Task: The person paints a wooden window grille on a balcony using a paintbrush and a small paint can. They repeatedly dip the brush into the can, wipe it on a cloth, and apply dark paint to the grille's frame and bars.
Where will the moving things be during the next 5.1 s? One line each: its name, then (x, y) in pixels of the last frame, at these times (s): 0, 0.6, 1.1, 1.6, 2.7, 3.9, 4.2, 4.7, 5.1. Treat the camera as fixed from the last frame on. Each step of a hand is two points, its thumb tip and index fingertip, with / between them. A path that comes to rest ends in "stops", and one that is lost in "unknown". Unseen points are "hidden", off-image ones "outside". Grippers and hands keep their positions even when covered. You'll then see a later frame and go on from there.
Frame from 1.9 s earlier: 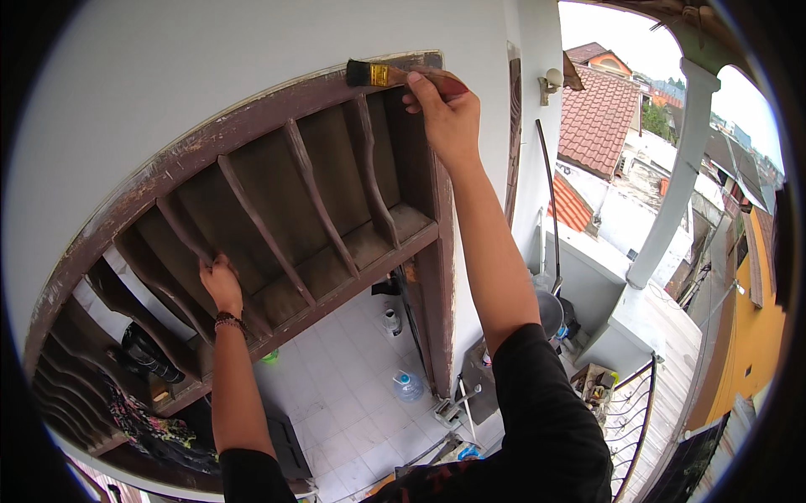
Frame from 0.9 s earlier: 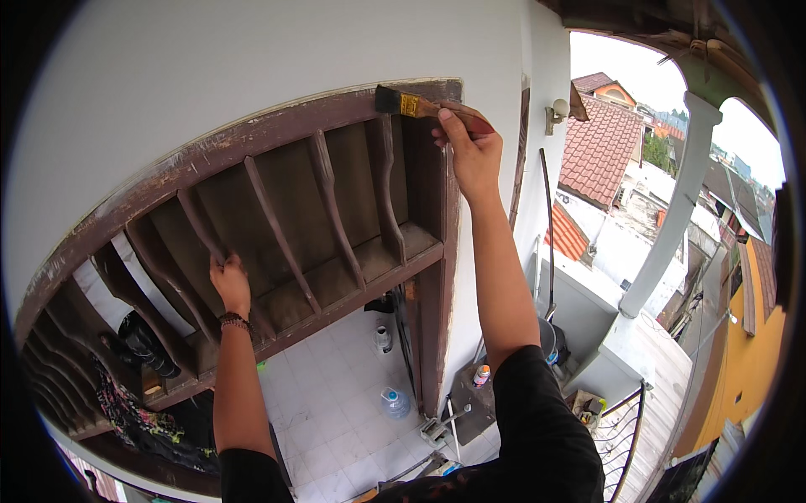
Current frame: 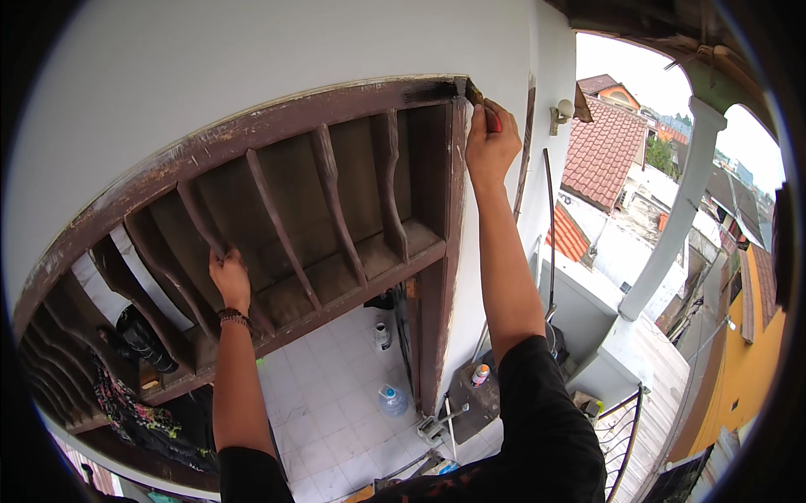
paintbrush with red-tipped handle: (481, 103) (481, 105) (491, 113) (491, 117) (485, 100) (467, 107) (431, 215) (444, 303) (467, 308)
left hand: (231, 249)/(235, 244) (230, 250)/(232, 245) (227, 252)/(229, 246) (222, 250)/(224, 248) (224, 252)/(227, 251) (228, 253)/(231, 250) (252, 247)/(243, 245) (230, 333)/(211, 323) (173, 343)/(142, 338)
right hand: (471, 107)/(477, 101) (488, 108)/(485, 106) (505, 119)/(497, 117) (499, 120)/(496, 118) (480, 112)/(480, 111) (456, 115)/(461, 108) (442, 216)/(441, 207) (457, 301)/(453, 296) (486, 305)/(479, 301)

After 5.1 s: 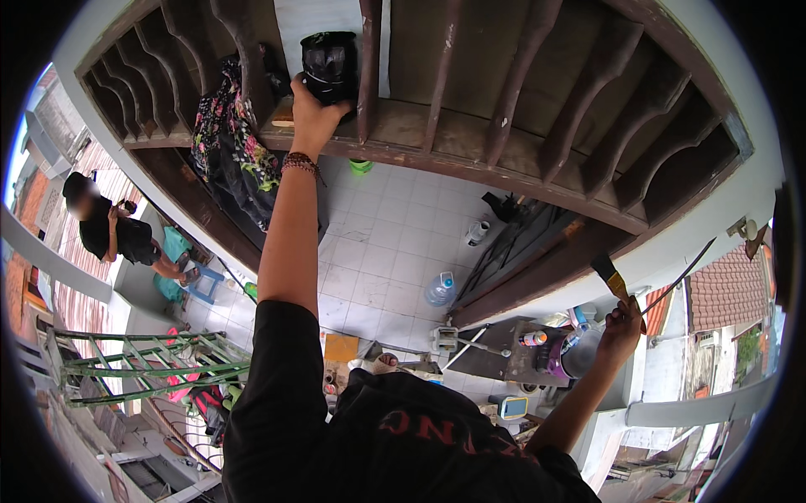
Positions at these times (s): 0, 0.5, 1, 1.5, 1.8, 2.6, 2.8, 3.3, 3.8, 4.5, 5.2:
paintbrush with red-tipped handle: (621, 292) (616, 294) (613, 251) (516, 266) (507, 266) (514, 253) (515, 250) (524, 257) (533, 264) (534, 263) (570, 249)
small black paint can: (329, 69) (318, 69) (373, 178) (469, 267) (473, 271) (475, 263) (477, 260) (479, 259) (481, 267) (481, 267) (486, 252)
left hand: (349, 100)/(309, 76) (346, 88)/(314, 69) (396, 229)/(363, 163) (465, 289)/(453, 229) (470, 293)/(459, 234) (471, 303)/(460, 238) (470, 302)/(461, 237) (471, 296)/(462, 233) (466, 289)/(458, 235) (461, 287)/(460, 235) (477, 287)/(465, 231)
right hand: (636, 304)/(630, 295) (631, 305)/(625, 295) (643, 267)/(631, 249) (519, 286)/(529, 259) (510, 279)/(514, 258) (517, 278)/(522, 255) (518, 276)/(523, 257) (550, 238)/(543, 237) (537, 261)/(554, 254) (533, 275)/(531, 262) (601, 238)/(585, 241)

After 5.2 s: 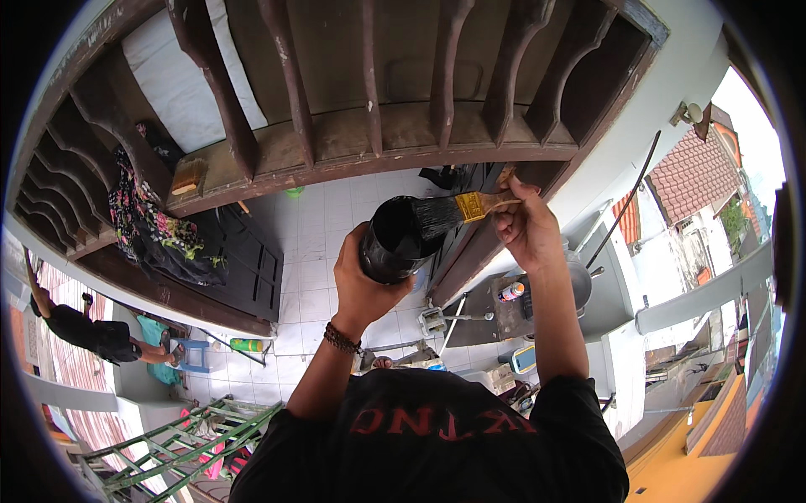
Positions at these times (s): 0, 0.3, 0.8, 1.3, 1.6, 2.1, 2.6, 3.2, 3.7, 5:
paintbrush with red-tipped handle: (489, 202) (567, 167) (675, 52) (649, 30) (683, 72) (655, 47) (676, 62) (664, 44) (649, 26) outside
small black paint can: (398, 240) (374, 243) (345, 264) (338, 273) (336, 274) (333, 274) (327, 273) (334, 273) (335, 275) (346, 277)
left hand: (409, 275)/(373, 227) (404, 286)/(361, 228) (375, 305)/(341, 243) (364, 310)/(331, 256) (365, 315)/(329, 257) (359, 312)/(326, 258) (353, 310)/(315, 258) (361, 311)/(326, 255) (362, 313)/(326, 259) (375, 315)/(340, 261)
right hand: (517, 179)/(503, 187) (593, 176)/(581, 177) (672, 55)/(676, 54) (663, 41)/(656, 37) (694, 84)/(690, 81) (663, 57)/(659, 61) (683, 69)/(678, 71) (673, 51)/(669, 53) (659, 31)/(655, 38) (634, 7)/(629, 14)

